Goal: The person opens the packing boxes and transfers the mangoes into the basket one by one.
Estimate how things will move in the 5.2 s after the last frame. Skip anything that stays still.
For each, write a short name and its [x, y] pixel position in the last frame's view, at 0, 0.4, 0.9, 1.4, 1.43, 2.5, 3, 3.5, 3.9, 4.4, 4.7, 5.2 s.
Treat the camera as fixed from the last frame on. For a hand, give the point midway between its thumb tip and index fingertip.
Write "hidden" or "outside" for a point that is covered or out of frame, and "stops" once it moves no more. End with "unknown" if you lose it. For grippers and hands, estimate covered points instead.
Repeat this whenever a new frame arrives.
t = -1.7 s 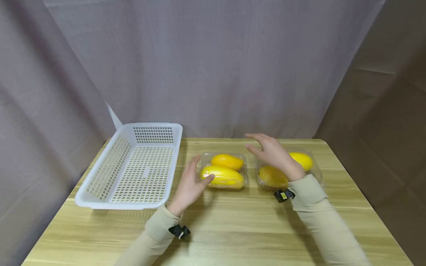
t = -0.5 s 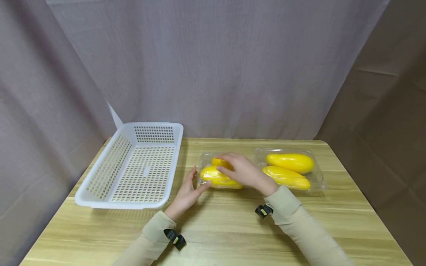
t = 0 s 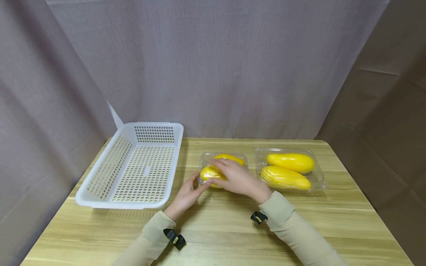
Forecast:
right hand: [216, 171] [214, 176] [214, 176] [213, 176] [213, 176] [213, 171] [214, 173] [221, 173] [229, 172] [240, 172] stops

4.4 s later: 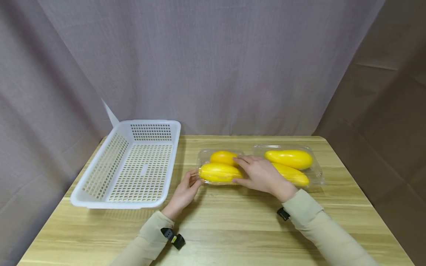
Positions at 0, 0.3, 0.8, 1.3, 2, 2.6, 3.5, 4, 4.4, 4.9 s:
left hand: [209, 174] [209, 174] [209, 174] [210, 174] [210, 177] [217, 184] [243, 181] stops

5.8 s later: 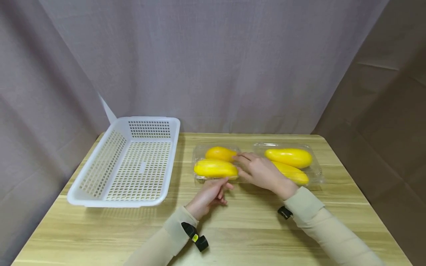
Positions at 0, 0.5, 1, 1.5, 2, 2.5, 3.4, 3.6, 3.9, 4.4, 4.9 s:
small clear plastic clamshell box: [216, 163] [217, 162] [216, 162] [216, 161] [216, 158] [216, 155] stops
left hand: [238, 182] [214, 175] [202, 167] stops
right hand: [241, 163] [243, 158] [244, 152] [244, 145] [244, 135] [244, 126] [243, 122] [243, 122] [242, 125] [242, 130] [240, 133]

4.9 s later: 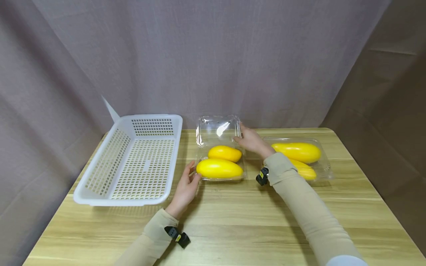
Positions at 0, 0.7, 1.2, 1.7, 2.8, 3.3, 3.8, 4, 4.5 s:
right hand: [244, 129] [244, 135] [243, 137] [245, 139] [247, 151] [249, 161] [250, 162] stops

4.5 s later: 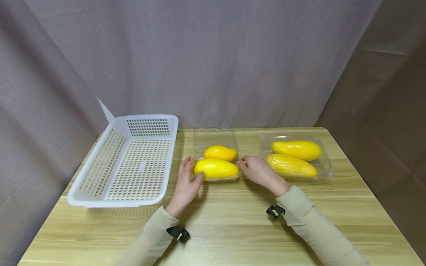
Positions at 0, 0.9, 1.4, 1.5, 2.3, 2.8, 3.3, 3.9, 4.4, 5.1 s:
left hand: [207, 165] [223, 165] stops

